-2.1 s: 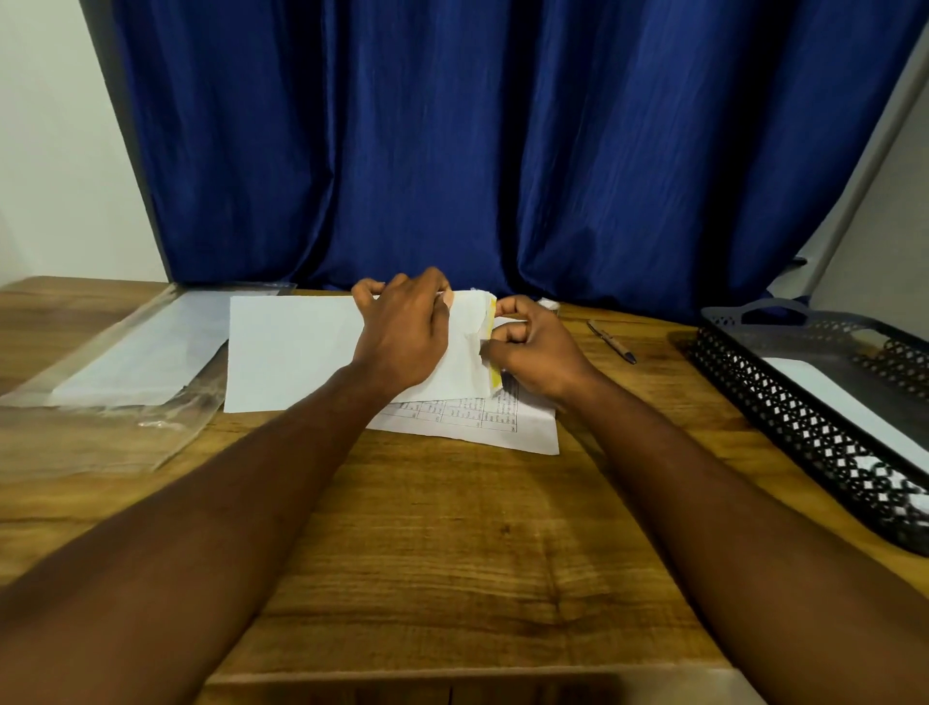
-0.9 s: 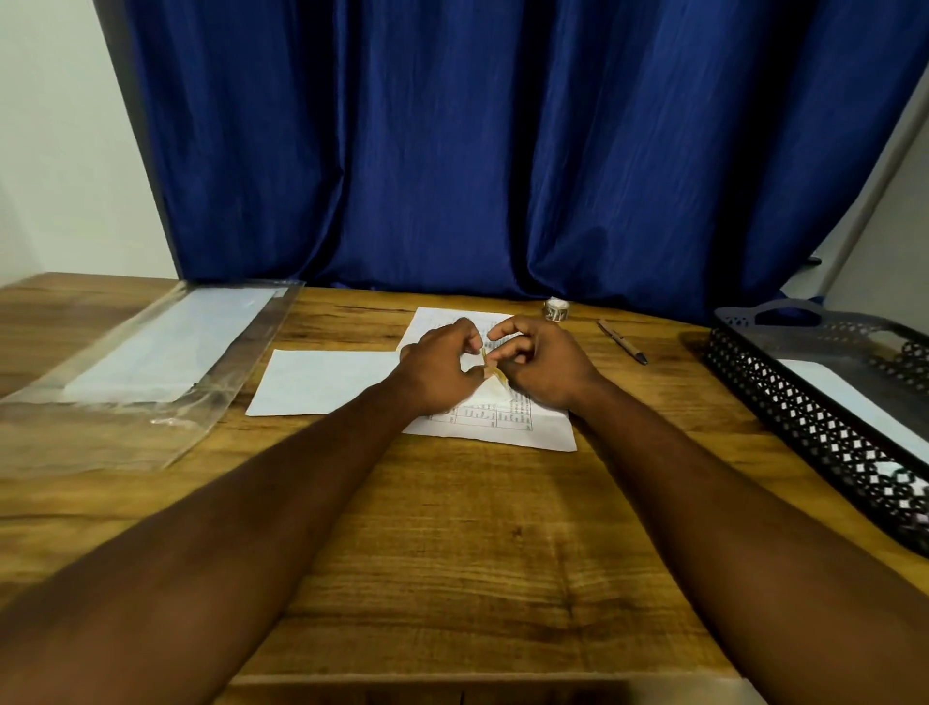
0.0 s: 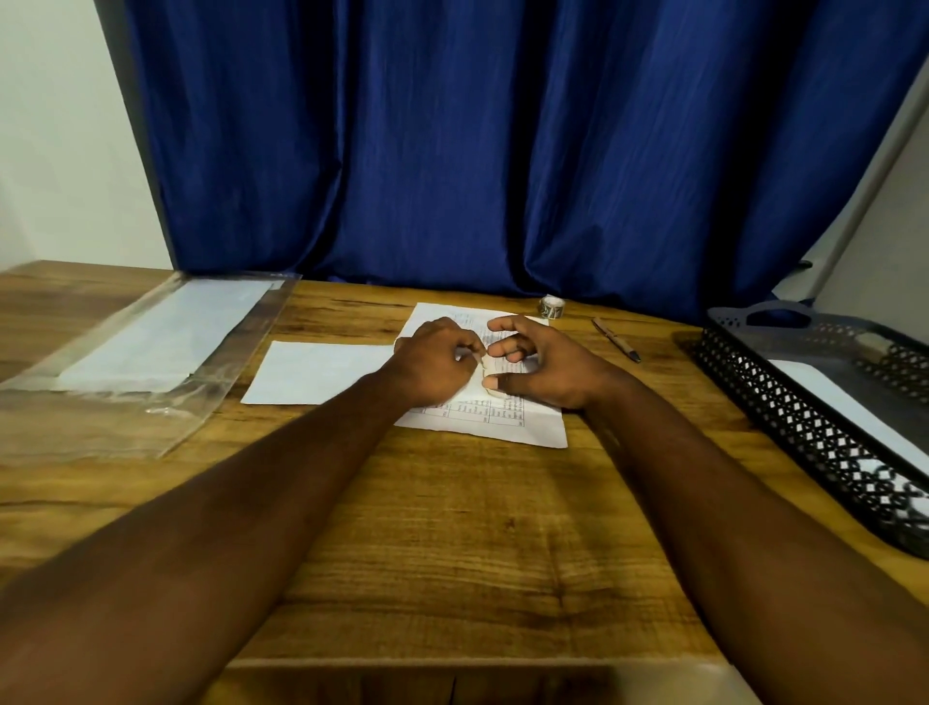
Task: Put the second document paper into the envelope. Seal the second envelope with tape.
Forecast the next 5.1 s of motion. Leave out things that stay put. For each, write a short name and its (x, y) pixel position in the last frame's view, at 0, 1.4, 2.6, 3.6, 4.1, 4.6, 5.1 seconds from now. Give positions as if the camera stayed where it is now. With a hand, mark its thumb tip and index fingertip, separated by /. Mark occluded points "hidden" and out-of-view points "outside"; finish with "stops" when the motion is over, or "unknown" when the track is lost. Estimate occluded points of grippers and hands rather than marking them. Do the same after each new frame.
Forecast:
white envelope: (363, 372) (394, 313) (400, 367) (410, 371) stops
small tape roll: (552, 307) (552, 307) (552, 307) (528, 295) (471, 284) (466, 317) (468, 322)
left hand: (476, 352)/(484, 345) (478, 290)/(488, 271) (505, 375)/(497, 357) (490, 334)/(471, 327) (482, 305)/(464, 283) (480, 342)/(467, 303) (480, 348)/(469, 309)
right hand: (487, 385)/(488, 329) (523, 320)/(525, 313) (520, 370)/(524, 369) (535, 313)/(537, 306) (479, 317)/(476, 304) (489, 324)/(493, 277) (488, 309)/(487, 308)

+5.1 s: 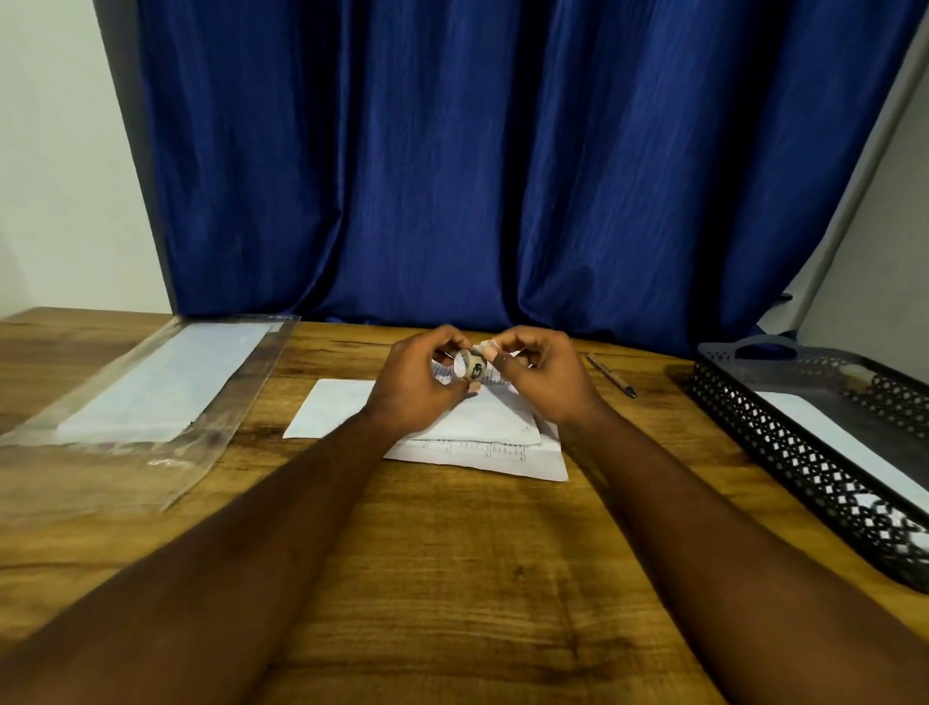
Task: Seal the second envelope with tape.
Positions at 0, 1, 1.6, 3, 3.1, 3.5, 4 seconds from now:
white envelope: (418, 413) (414, 416) (415, 415) (386, 402) stops
small tape roll: (469, 365) (528, 343) (539, 342) stops
left hand: (481, 389)/(469, 351) (500, 397)/(478, 373) (505, 402)/(486, 371) (472, 339)/(470, 345) (470, 337)/(469, 342) (474, 329)/(470, 348) (473, 330)/(467, 346)
right hand: (487, 350)/(486, 350) (527, 347)/(528, 353) (543, 347)/(542, 346) (497, 360)/(490, 349) (497, 360)/(491, 347) (493, 361)/(484, 347) (491, 365)/(480, 352)

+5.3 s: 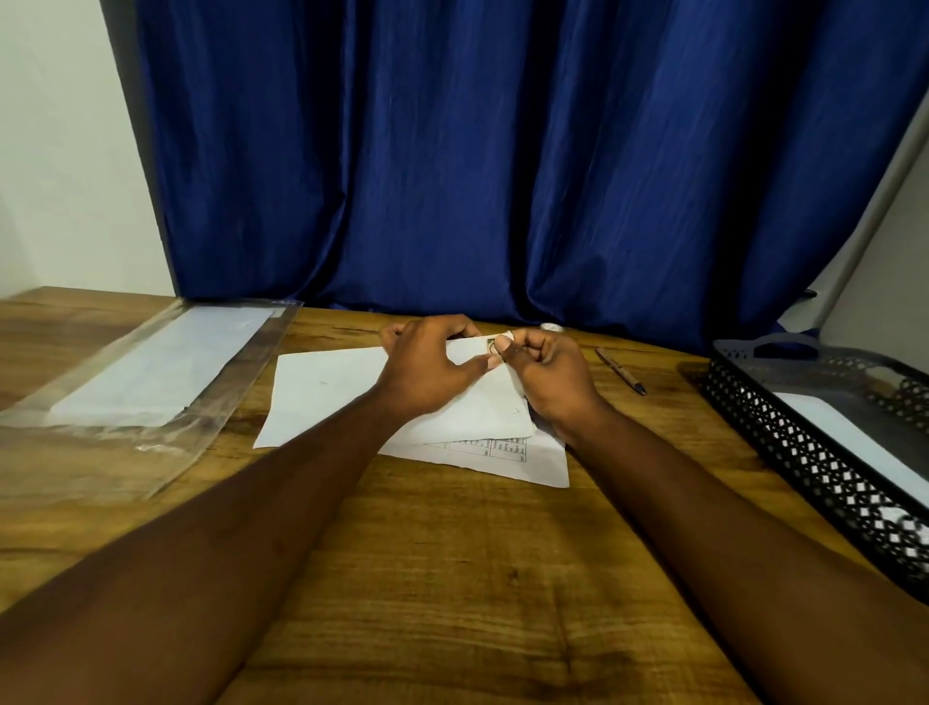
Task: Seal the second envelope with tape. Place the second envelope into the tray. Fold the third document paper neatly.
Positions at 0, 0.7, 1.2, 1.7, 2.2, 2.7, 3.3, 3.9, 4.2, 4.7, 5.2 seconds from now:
white envelope: (392, 392) (389, 397) (472, 305) (441, 310) (493, 311) (660, 266) (841, 434) (854, 447) stops
printed document sheet: (491, 452) (491, 452) (491, 452) (491, 452) (491, 452) (491, 452) (491, 452) (491, 452) (491, 452) (480, 398) (475, 400)
small piece of printed tape: (496, 346) (497, 355) (566, 328) (515, 356) (618, 349) (745, 340) hidden hidden hidden hidden hidden
left hand: (498, 347)/(478, 342) (498, 362)/(467, 332) (474, 329)/(424, 309) (433, 320)/(430, 314) (480, 322)/(466, 344) (605, 312)/(576, 342) (787, 407)/(758, 420) (755, 406)/(738, 407) (622, 354)/(606, 361) (466, 373)/(449, 359) (450, 355)/(425, 318)
right hand: (502, 340)/(492, 351) (494, 357)/(487, 359) (562, 326)/(562, 326) (513, 339)/(507, 344) (535, 333)/(527, 332) (727, 293)/(714, 302) outside (878, 387)/(879, 378) (651, 390)/(642, 361) (507, 378)/(518, 369) (511, 374)/(516, 364)

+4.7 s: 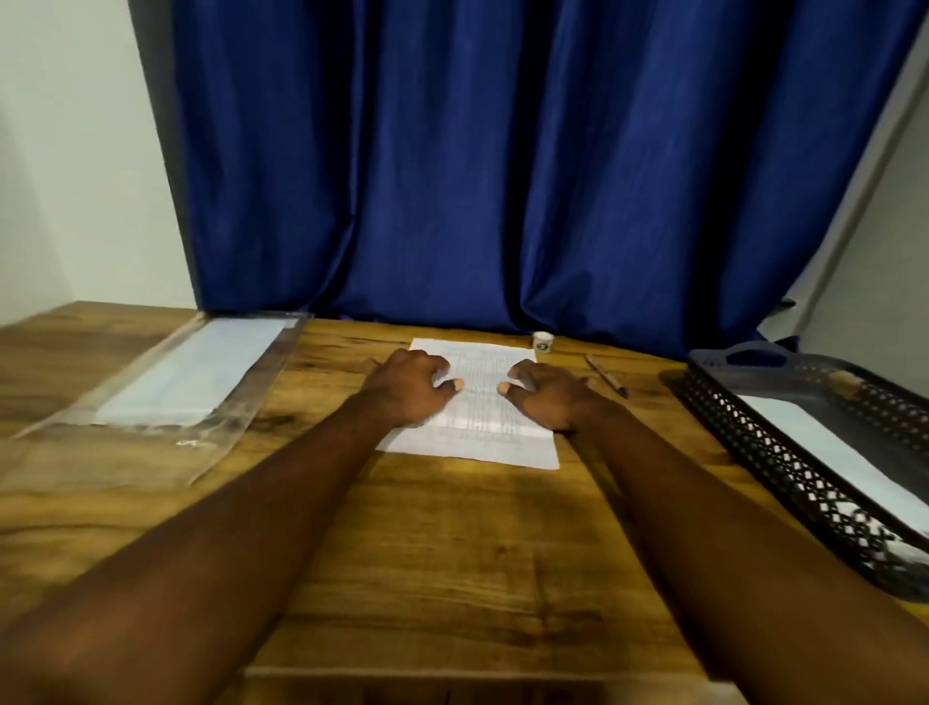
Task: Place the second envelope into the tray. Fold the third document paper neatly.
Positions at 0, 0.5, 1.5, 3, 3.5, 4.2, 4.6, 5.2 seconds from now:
printed document sheet: (472, 398) (468, 403) (463, 386) (473, 417) (469, 402) (476, 388) (465, 388) (474, 388)
left hand: (462, 378)/(447, 365) (448, 362)/(425, 328) (426, 341)/(415, 303) (464, 378)/(453, 349) (438, 350)/(440, 336) (455, 385)/(443, 379) (454, 376)/(458, 356) (463, 380)/(454, 357)
right hand: (500, 383)/(510, 374) (503, 379)/(509, 370) (499, 380)/(512, 349) (495, 376)/(513, 357) (477, 388)/(513, 343) (511, 378)/(504, 374) (481, 368)/(480, 341) (492, 375)/(510, 357)

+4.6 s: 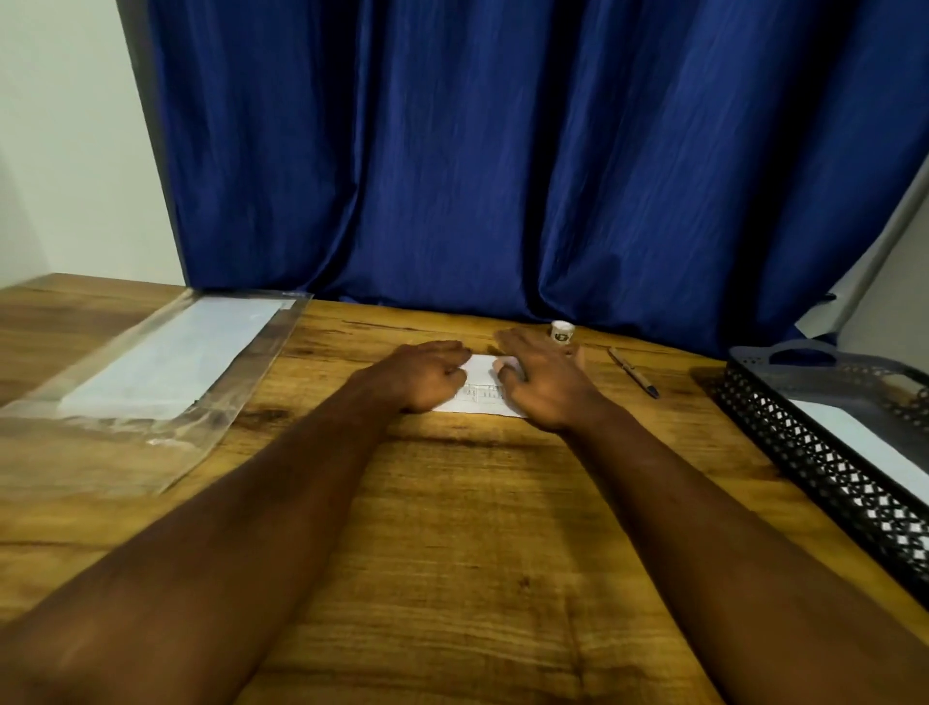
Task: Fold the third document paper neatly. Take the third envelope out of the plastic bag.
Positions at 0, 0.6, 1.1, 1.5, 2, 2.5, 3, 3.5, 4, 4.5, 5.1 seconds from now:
printed document sheet: (480, 385) (493, 386) (502, 366) (508, 368) (507, 374) (488, 371) (486, 371) (478, 381) (456, 422) stops
clear plastic bag: (145, 392) (145, 392) (145, 392) (145, 392) (145, 392) (145, 392) (145, 392) (145, 392) (145, 392) (228, 386) (218, 371)
left hand: (466, 369)/(470, 347) (477, 375)/(466, 348) (463, 343)/(470, 327) (461, 371)/(467, 365) (463, 362)/(462, 357) (471, 371)/(476, 349) (458, 362)/(440, 337) (448, 360)/(415, 335) (313, 380)/(237, 346) (257, 405)/(255, 397) (200, 341)/(208, 338)
right hand: (498, 362)/(496, 332) (509, 370)/(528, 349) (519, 371)/(530, 342) (557, 379)/(532, 367) (533, 379)/(514, 347) (491, 374)/(493, 338) (510, 369)/(523, 348) (518, 362)/(531, 349) (432, 401)/(424, 381) (343, 407)/(328, 379) (226, 417)/(216, 409)

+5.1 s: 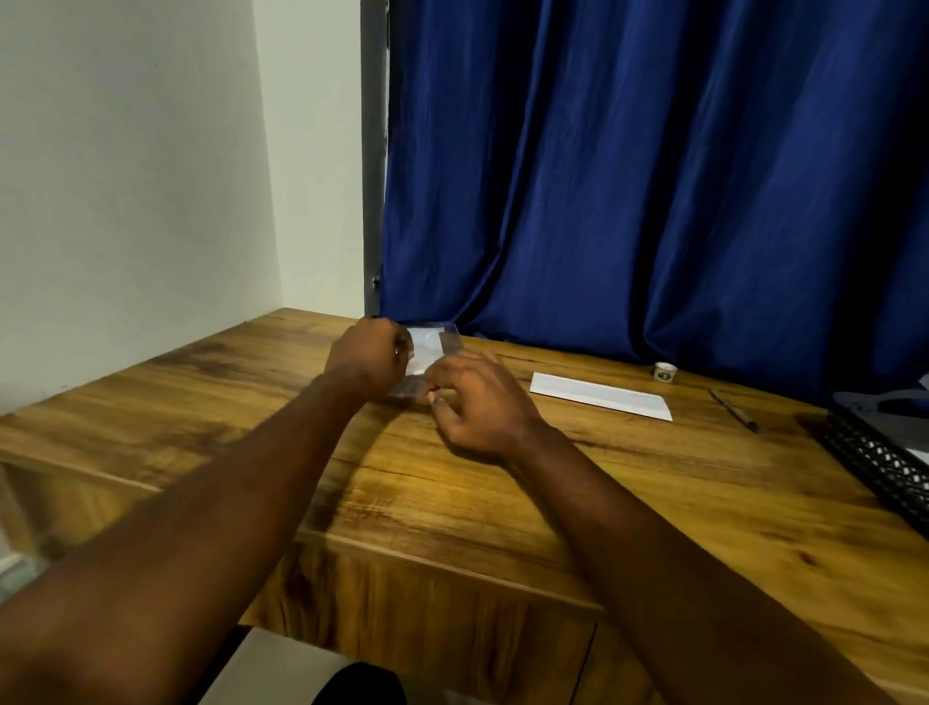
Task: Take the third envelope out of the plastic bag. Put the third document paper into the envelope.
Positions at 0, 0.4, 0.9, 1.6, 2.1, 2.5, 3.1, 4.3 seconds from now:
white envelope: (421, 352) (423, 364) (421, 368) (425, 363) (425, 386) (467, 353) (529, 350) (569, 372)
clear plastic bag: (418, 371) (426, 372) (418, 371) (421, 369) (404, 361) (406, 362) (391, 362) (373, 389)
left hand: (407, 351)/(410, 350) (423, 350)/(424, 345) (421, 346)/(423, 337) (421, 349)/(423, 340) (397, 368)/(408, 360) (390, 382)/(407, 380) (420, 382)/(408, 377) (566, 372)/(540, 329)
right hand: (434, 396)/(425, 392) (430, 404)/(435, 396) (433, 409)/(428, 404) (428, 409)/(417, 385) (440, 415)/(431, 393) (502, 317)/(503, 327) (646, 302)/(629, 309) (630, 369)/(628, 373)

